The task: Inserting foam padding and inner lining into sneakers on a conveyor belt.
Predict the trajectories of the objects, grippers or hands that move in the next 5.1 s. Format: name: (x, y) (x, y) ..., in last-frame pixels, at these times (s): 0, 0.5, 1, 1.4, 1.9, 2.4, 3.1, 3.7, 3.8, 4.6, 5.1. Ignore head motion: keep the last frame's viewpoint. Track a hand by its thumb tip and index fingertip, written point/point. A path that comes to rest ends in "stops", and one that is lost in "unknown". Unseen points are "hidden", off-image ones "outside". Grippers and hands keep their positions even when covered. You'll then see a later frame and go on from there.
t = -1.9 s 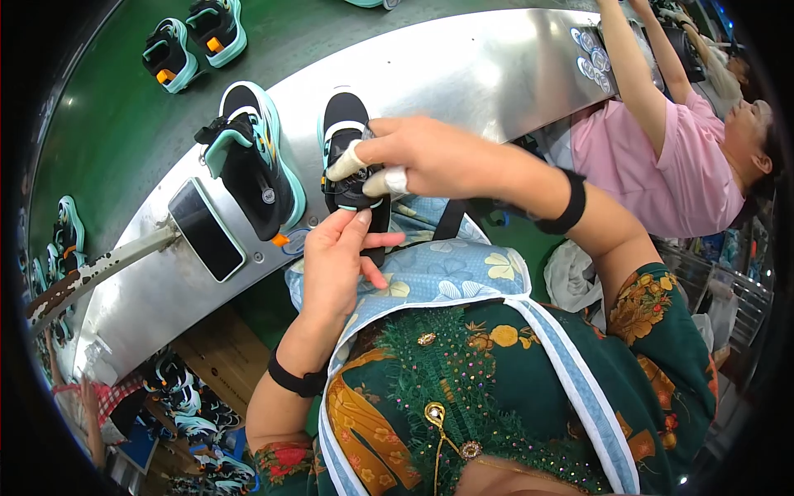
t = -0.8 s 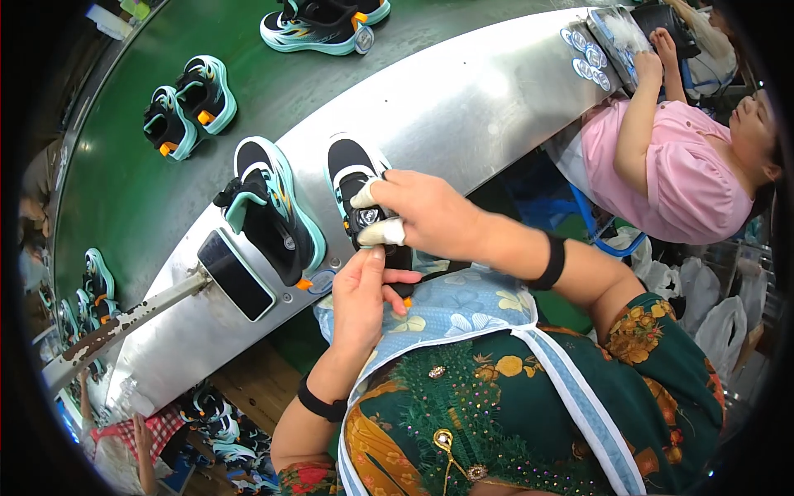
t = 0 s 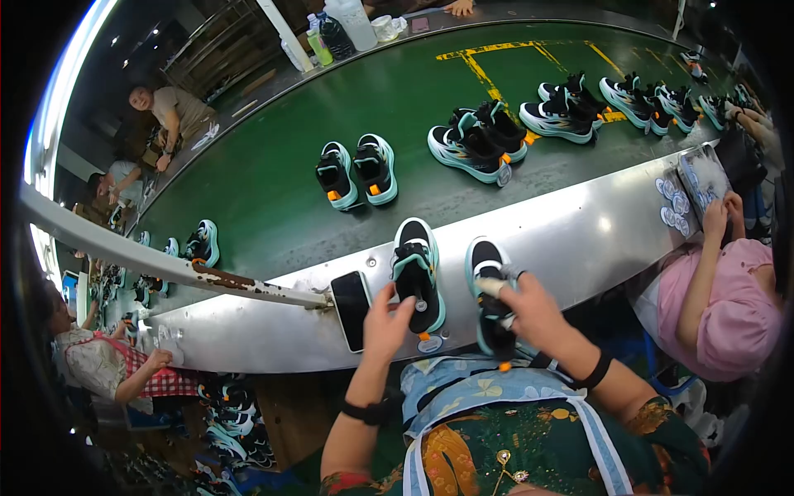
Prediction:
black and mint sneaker: (493, 295) (539, 272) stops
black and mint sneaker: (418, 275) (459, 295) (443, 308) (438, 310) (441, 297) (449, 289) (438, 298) (439, 288) (435, 289) (401, 302) (399, 306)
left hand: (405, 300)/(395, 286) (434, 313)/(434, 298) (417, 306)/(413, 296) (413, 304)/(412, 297) (408, 299)/(404, 285) (411, 306)/(409, 291) (416, 323)/(417, 334) (438, 326)/(447, 334) (439, 326)/(450, 331) (422, 334)/(435, 340) (424, 331)/(439, 336)
right hand: (511, 314)/(493, 283) (559, 305)/(529, 280) (457, 305)/(423, 275) (443, 311)/(421, 290) (418, 299)/(413, 285) (414, 298)/(409, 286) (413, 308)/(411, 303) (443, 315)/(436, 304) (441, 314)/(435, 304) (419, 324)/(409, 308) (422, 326)/(412, 308)

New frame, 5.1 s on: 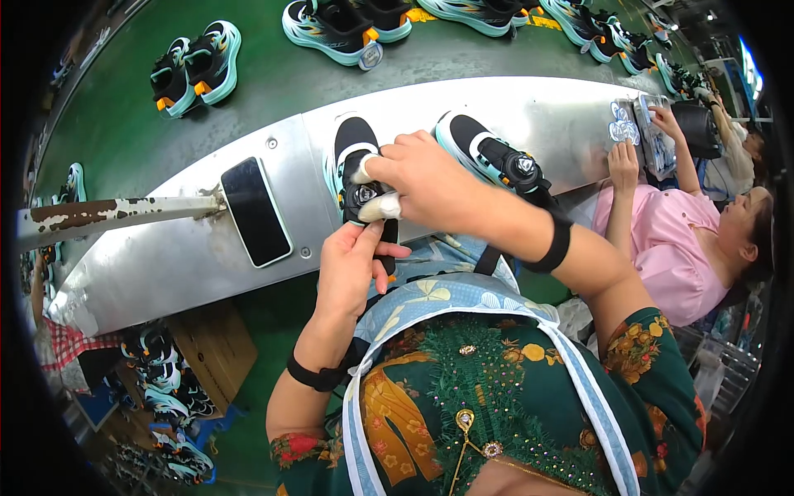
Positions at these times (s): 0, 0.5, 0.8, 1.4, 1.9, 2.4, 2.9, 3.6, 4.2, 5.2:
black and mint sneaker: (494, 159) (494, 159) (494, 159) (494, 159) (494, 159) (386, 182) (264, 37) (255, 37) stops
black and mint sneaker: (360, 180) (365, 177) (370, 172) (373, 178) (384, 181) (325, 157) (216, 41) (214, 55) stops
black and mint sneaker: (328, 30) (328, 30) (328, 30) (328, 30) (328, 30) (328, 30) (390, 24) (339, 166) (351, 153) (351, 153)
black and mint sneaker: (380, 15) (380, 15) (380, 15) (380, 15) (380, 15) (380, 15) (439, 17) (394, 191) (390, 198) (420, 194)
left hand: (376, 219)/(393, 225) (378, 214)/(396, 221) (385, 217)/(398, 224) (385, 214)/(396, 227) (376, 254)/(368, 225) (363, 221)/(354, 167) (243, 54)/(235, 28) (343, 198)/(336, 176) (419, 256)/(410, 241) (413, 236)/(423, 220)
right hand: (377, 211)/(364, 186) (371, 212)/(364, 185) (373, 208)/(366, 194) (398, 202)/(366, 175) (547, 143)/(532, 122) (376, 76)/(360, 56) (429, 25)/(421, 18) (446, 244)/(422, 231) (449, 188)/(397, 151) (456, 210)/(430, 192)

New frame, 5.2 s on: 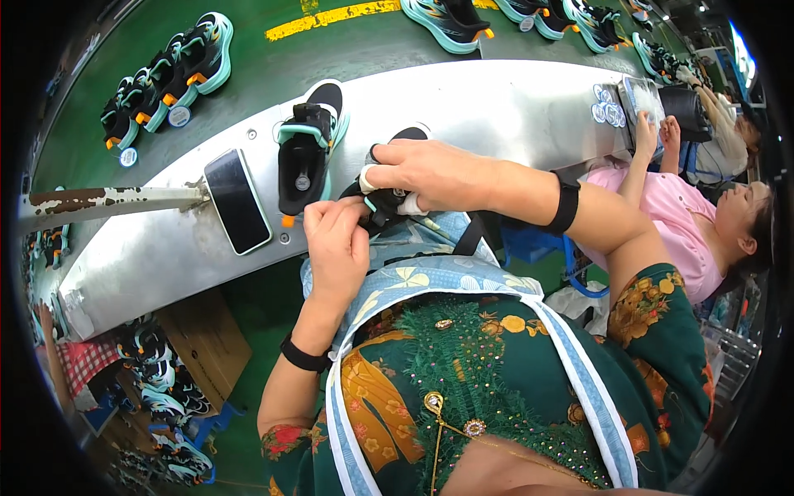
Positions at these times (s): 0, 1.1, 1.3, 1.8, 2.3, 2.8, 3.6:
black and mint sneaker: (387, 186) (397, 178) (397, 174) (400, 172) (412, 170) (413, 168) (439, 140)
left hand: (364, 228)/(372, 212) (389, 216)/(398, 223) (391, 214)/(402, 222) (403, 212)/(411, 224) (410, 209)/(418, 220) (318, 190)/(327, 177) (419, 166)/(432, 177)
right hand: (406, 200)/(374, 183) (399, 203)/(389, 175) (391, 202)/(391, 177) (405, 194)/(404, 170) (409, 198)/(406, 175) (411, 213)/(385, 174) (430, 165)/(421, 146)

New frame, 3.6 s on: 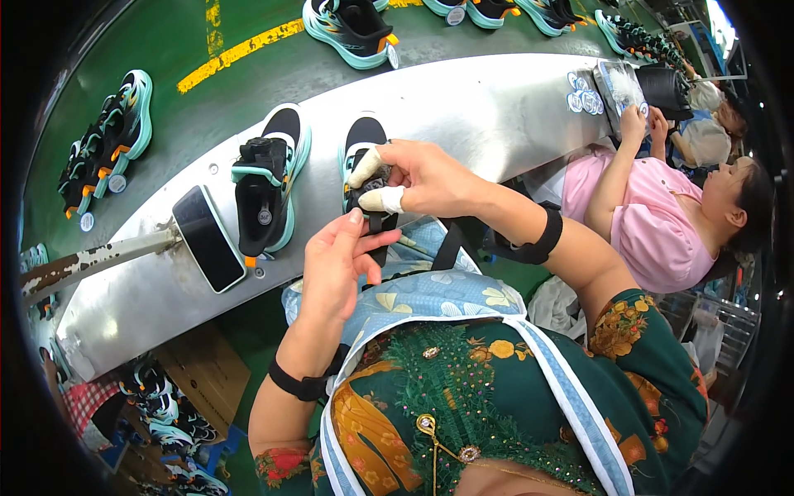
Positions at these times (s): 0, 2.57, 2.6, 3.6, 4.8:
black and mint sneaker: (269, 182) (348, 198) (346, 198) (321, 212) (327, 205)
black and mint sneaker: (368, 184) (436, 136) stops
left hand: (356, 208)/(377, 214) (337, 223)/(344, 235) (337, 227)/(346, 237) (335, 252)/(353, 259) (340, 248)/(359, 259)
right hand: (367, 206)/(357, 183) (372, 207)/(332, 198) (369, 212)/(331, 200) (344, 232)/(339, 213) (339, 229)/(331, 206)

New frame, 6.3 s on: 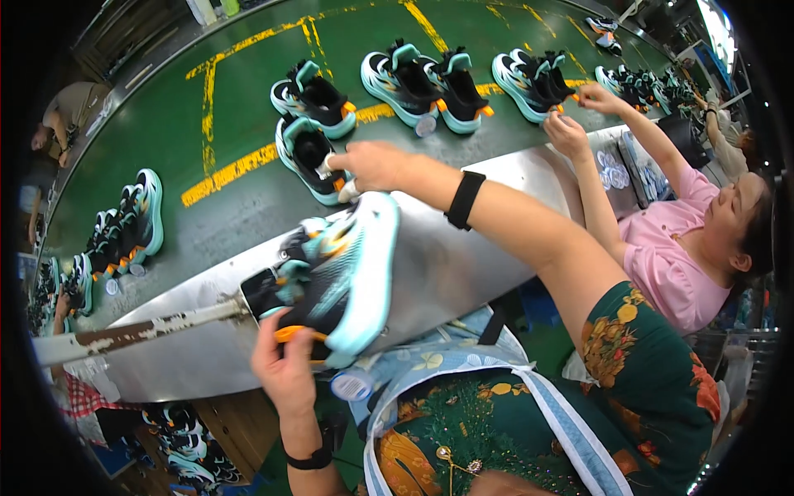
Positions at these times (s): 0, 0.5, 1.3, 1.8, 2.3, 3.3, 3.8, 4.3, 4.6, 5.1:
black and mint sneaker: (295, 273) (184, 183) (212, 217) stops
black and mint sneaker: (351, 279) (222, 150) (237, 181) stops
black and mint sneaker: (310, 159) (290, 145) (370, 282) (388, 306) (380, 318) (406, 305) (414, 301) (428, 300) (432, 300) (434, 290)
black and mint sneaker: (314, 102) (319, 100) (507, 232) stops
left hand: (314, 328)/(299, 313) (231, 176)/(211, 162) (355, 304)/(341, 287) (357, 309)/(352, 297) (341, 315)/(355, 315) (417, 336)/(428, 339) (429, 333)/(438, 336) (435, 332)/(444, 333) (438, 331)/(447, 335) (443, 330)/(451, 327)
right hand: (344, 194)/(326, 171) (336, 165)/(325, 154) (455, 293)/(437, 272) (410, 284)/(373, 279) (399, 317)/(376, 301) (421, 329)/(419, 310) (425, 318)/(418, 294) (439, 323)/(427, 302) (451, 314)/(431, 292) (445, 328)/(427, 305)

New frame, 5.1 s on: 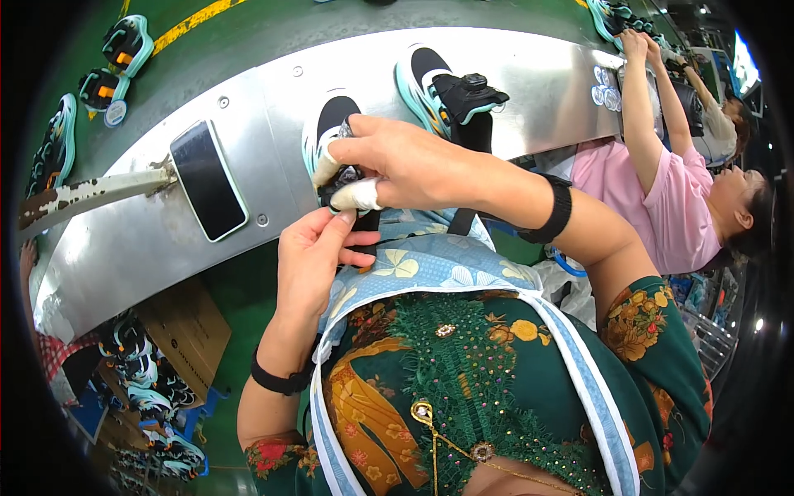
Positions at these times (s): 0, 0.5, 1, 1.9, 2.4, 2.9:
black and mint sneaker: (341, 161) (273, 114) (270, 120) stops
black and mint sneaker: (452, 97) (417, 130) (378, 148) (376, 144) (369, 144) (367, 142)
left hand: (348, 212)/(363, 211) (277, 179)/(264, 147) (350, 163)/(350, 147) (375, 184)/(387, 198) (370, 181)/(386, 192) (371, 176)/(389, 179)
right hand: (346, 207)/(326, 177) (439, 212)/(420, 183) (400, 153)/(364, 112) (400, 157)/(370, 139) (390, 175)/(378, 150) (380, 158)/(369, 131)

